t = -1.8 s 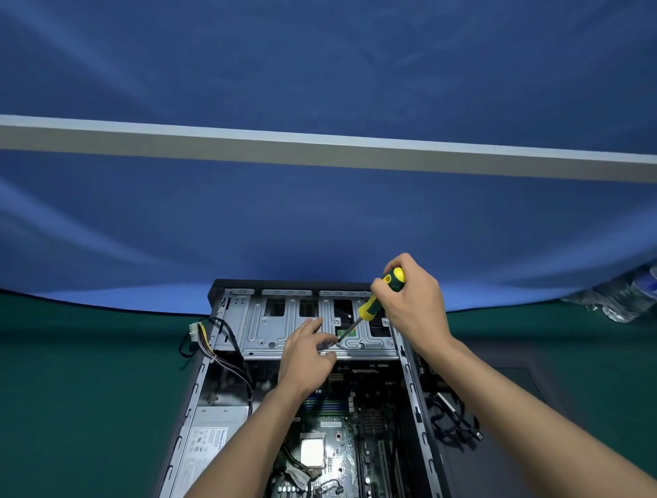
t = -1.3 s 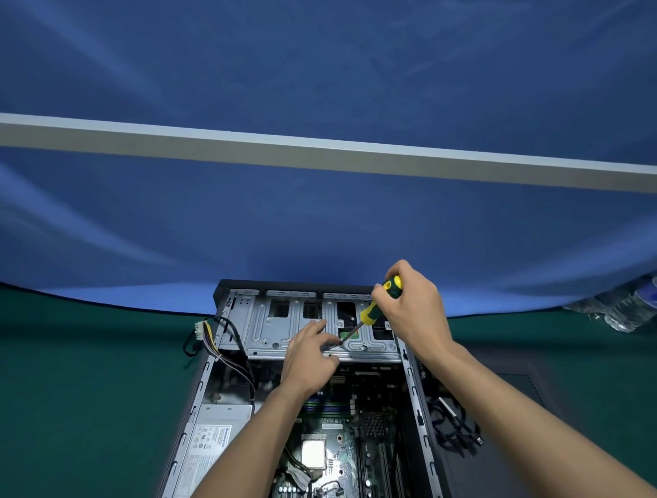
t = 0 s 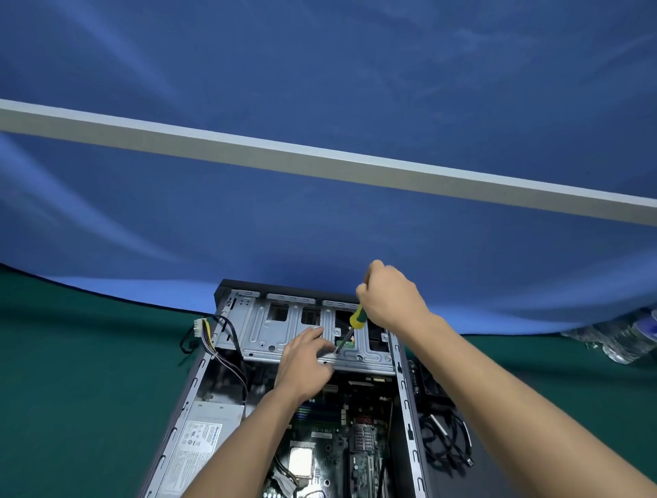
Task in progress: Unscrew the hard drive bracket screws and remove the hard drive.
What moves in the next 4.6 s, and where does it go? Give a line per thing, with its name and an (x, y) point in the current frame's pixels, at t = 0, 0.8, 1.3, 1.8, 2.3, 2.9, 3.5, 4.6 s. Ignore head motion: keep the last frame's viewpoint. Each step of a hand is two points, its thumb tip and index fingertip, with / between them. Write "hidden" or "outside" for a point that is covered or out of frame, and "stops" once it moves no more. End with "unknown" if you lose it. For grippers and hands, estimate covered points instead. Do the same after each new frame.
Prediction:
green and yellow screwdriver: (359, 317) (353, 320) (351, 321) (345, 317) (346, 315) (352, 316) (381, 313) (426, 382)
small silver screw: (337, 354) (335, 354) (334, 355) (336, 353) (336, 353) (336, 354) (334, 347) (360, 371)
left hand: (328, 361)/(336, 340) (329, 361)/(336, 342) (328, 359)/(335, 342) (328, 360)/(336, 342) (336, 350)/(336, 342) (337, 353)/(336, 344) (337, 346)/(337, 344) (374, 358)/(383, 369)
right hand: (359, 283)/(368, 281) (351, 281)/(360, 276) (344, 287)/(359, 285) (341, 295)/(339, 277) (337, 280)/(340, 273) (344, 283)/(350, 274) (392, 290)/(397, 289) (401, 377)/(411, 392)

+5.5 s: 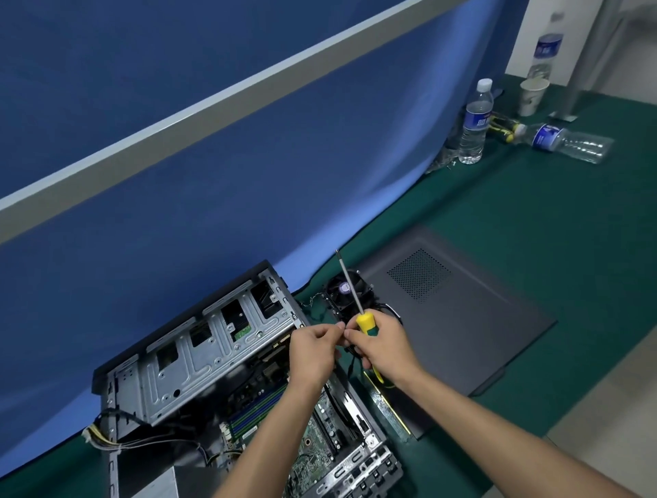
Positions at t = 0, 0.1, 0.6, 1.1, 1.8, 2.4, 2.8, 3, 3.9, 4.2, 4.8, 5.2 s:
green and yellow screwdriver: (365, 321) (368, 325) (392, 360) (360, 355) (365, 343) (279, 309) (229, 287) (216, 289) (212, 295) (211, 294) (190, 295) (193, 291)
left hand: (341, 322)/(349, 343) (341, 322)/(347, 349) (323, 330)/(325, 348) (323, 334)/(325, 346) (333, 335)/(334, 300) (251, 315)/(253, 316) (230, 337)/(221, 319) stops
right hand: (344, 330)/(348, 332) (348, 334)/(352, 337) (379, 369)/(380, 375) (363, 364)/(357, 365) (350, 346)/(357, 347) (289, 302)/(300, 301) (231, 266)/(245, 269) (216, 268)/(230, 269) (210, 273)/(221, 275) (210, 272)/(219, 273) (151, 264)/(195, 264) (178, 276)/(197, 270)

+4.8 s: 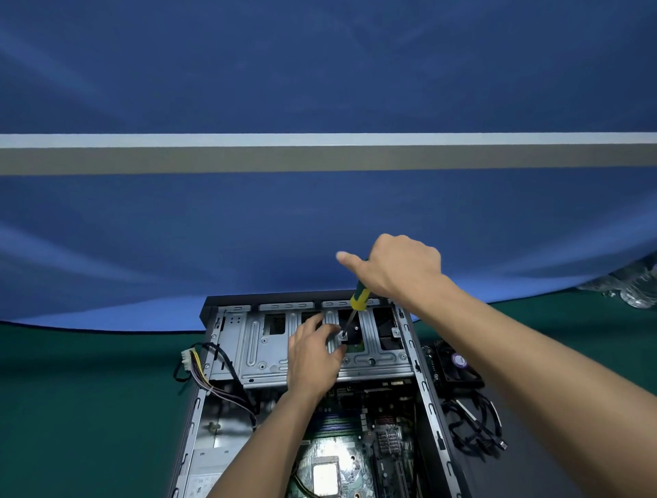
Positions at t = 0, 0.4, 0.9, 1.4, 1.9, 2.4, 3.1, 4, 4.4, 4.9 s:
green and yellow screwdriver: (360, 298) (365, 297) (354, 299) (356, 302) (355, 305) (351, 301) (356, 303) (368, 301) (387, 292) (401, 344)
small silver screw: (344, 335) (342, 336) (343, 335) (343, 334) (343, 335) (343, 335) (342, 336) (345, 332) (347, 324) (373, 339)
left hand: (342, 338)/(337, 323) (343, 340)/(340, 324) (344, 339)/(341, 322) (342, 340)/(341, 323) (343, 340)/(342, 323) (344, 339)/(341, 323) (340, 335)/(341, 325) (345, 330)/(343, 322) (345, 325)/(343, 320) (332, 323)/(333, 323)
right hand: (342, 248)/(381, 273) (356, 273)/(382, 280) (353, 270)/(356, 260) (356, 272)/(355, 257) (349, 265)/(357, 259) (335, 259)/(353, 268) (344, 271)/(359, 260) (364, 264)/(374, 261) (399, 266)/(398, 258) (402, 351)/(409, 329)

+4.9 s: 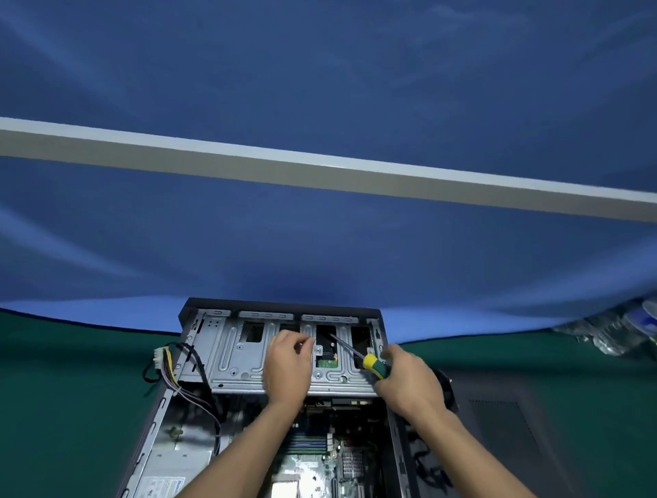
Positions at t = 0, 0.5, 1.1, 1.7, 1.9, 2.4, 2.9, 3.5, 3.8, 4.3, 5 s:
green and yellow screwdriver: (374, 365) (424, 393) (469, 437) (433, 437) (409, 433) (393, 434) (431, 426) (425, 369) (419, 348) stops
small silver screw: (350, 360) (386, 384) (439, 425) hidden hidden hidden hidden hidden hidden hidden hidden
left hand: (309, 337)/(310, 338) (383, 375)/(388, 382) (439, 416)/(444, 436) (401, 391)/(399, 410) (396, 394)/(393, 409) (394, 397)/(394, 408) (410, 390)/(412, 369) (373, 384)/(378, 368) (376, 391)/(370, 358) (371, 396)/(373, 357) (353, 400)/(368, 356)
right hand: (374, 372)/(383, 351) (394, 389)/(407, 400) (439, 424)/(443, 434) (416, 436)/(414, 443) (398, 433)/(396, 442) (399, 449)/(397, 450) (418, 431)/(430, 448) (434, 340)/(454, 352) (425, 320)/(444, 331) (423, 319)/(441, 331) (424, 309)/(445, 329)

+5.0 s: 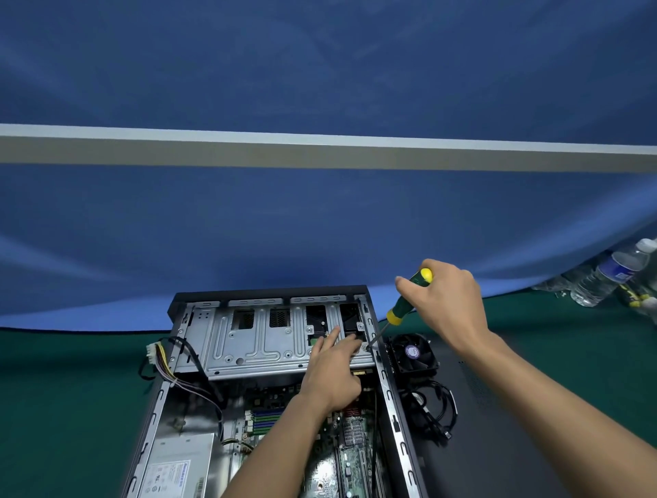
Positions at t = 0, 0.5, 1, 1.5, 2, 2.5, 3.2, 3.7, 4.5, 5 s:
green and yellow screwdriver: (399, 311) (397, 309) (384, 311) (383, 315) (380, 321) (382, 321) (387, 317) stops
left hand: (347, 371)/(358, 329) (345, 374)/(358, 330) (341, 374)/(357, 330) (342, 375)/(359, 330) (353, 372)/(360, 335) (350, 372)/(360, 335) (347, 372)/(359, 334) (351, 368)/(363, 337) (355, 366)/(364, 336) (365, 356)/(365, 336)
right hand: (404, 276)/(425, 292) (405, 272)/(424, 288) (373, 273)/(400, 292) (379, 296)/(386, 283) (381, 292)/(379, 281) (378, 288)/(376, 278) (378, 285)/(391, 279) (383, 293)/(389, 288) (375, 282)/(388, 283) (381, 285)/(396, 282)

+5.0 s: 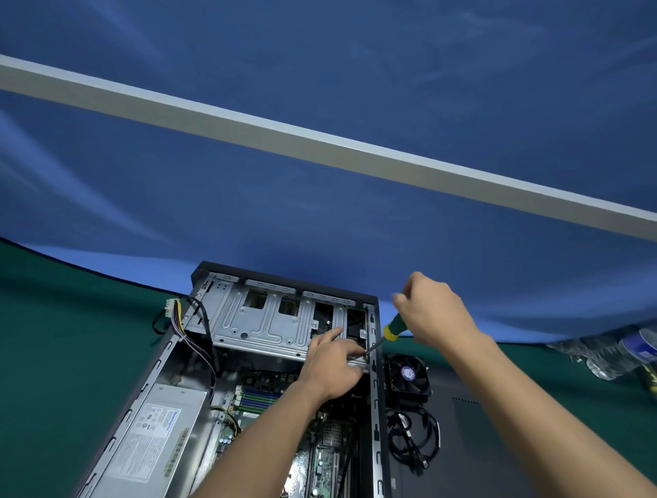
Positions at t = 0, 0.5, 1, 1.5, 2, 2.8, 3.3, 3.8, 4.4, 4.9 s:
green and yellow screwdriver: (394, 329) (411, 320) (402, 353) (397, 377) (395, 379) (416, 379) (436, 405) (439, 437) (386, 423) (380, 421)
small silver screw: (365, 353) (368, 347) (367, 349) hidden hidden (380, 369) (402, 400) hidden hidden hidden
left hand: (361, 362)/(365, 343) (367, 349)/(366, 344) (372, 348)/(370, 344) (357, 349)/(366, 342) (360, 349)/(361, 344) (378, 365)/(380, 366) (404, 400)/(401, 397) (410, 408)/(406, 410) (385, 369)/(380, 383) (385, 369)/(382, 381)
right hand: (392, 295)/(407, 296) (424, 296)/(425, 297) (417, 352)/(424, 351) (396, 395)/(407, 386) (394, 398)/(406, 393) (389, 376)/(393, 393) (403, 395)/(400, 405) (410, 434)/(413, 442) (378, 423)/(377, 434) (378, 425)/(374, 426)

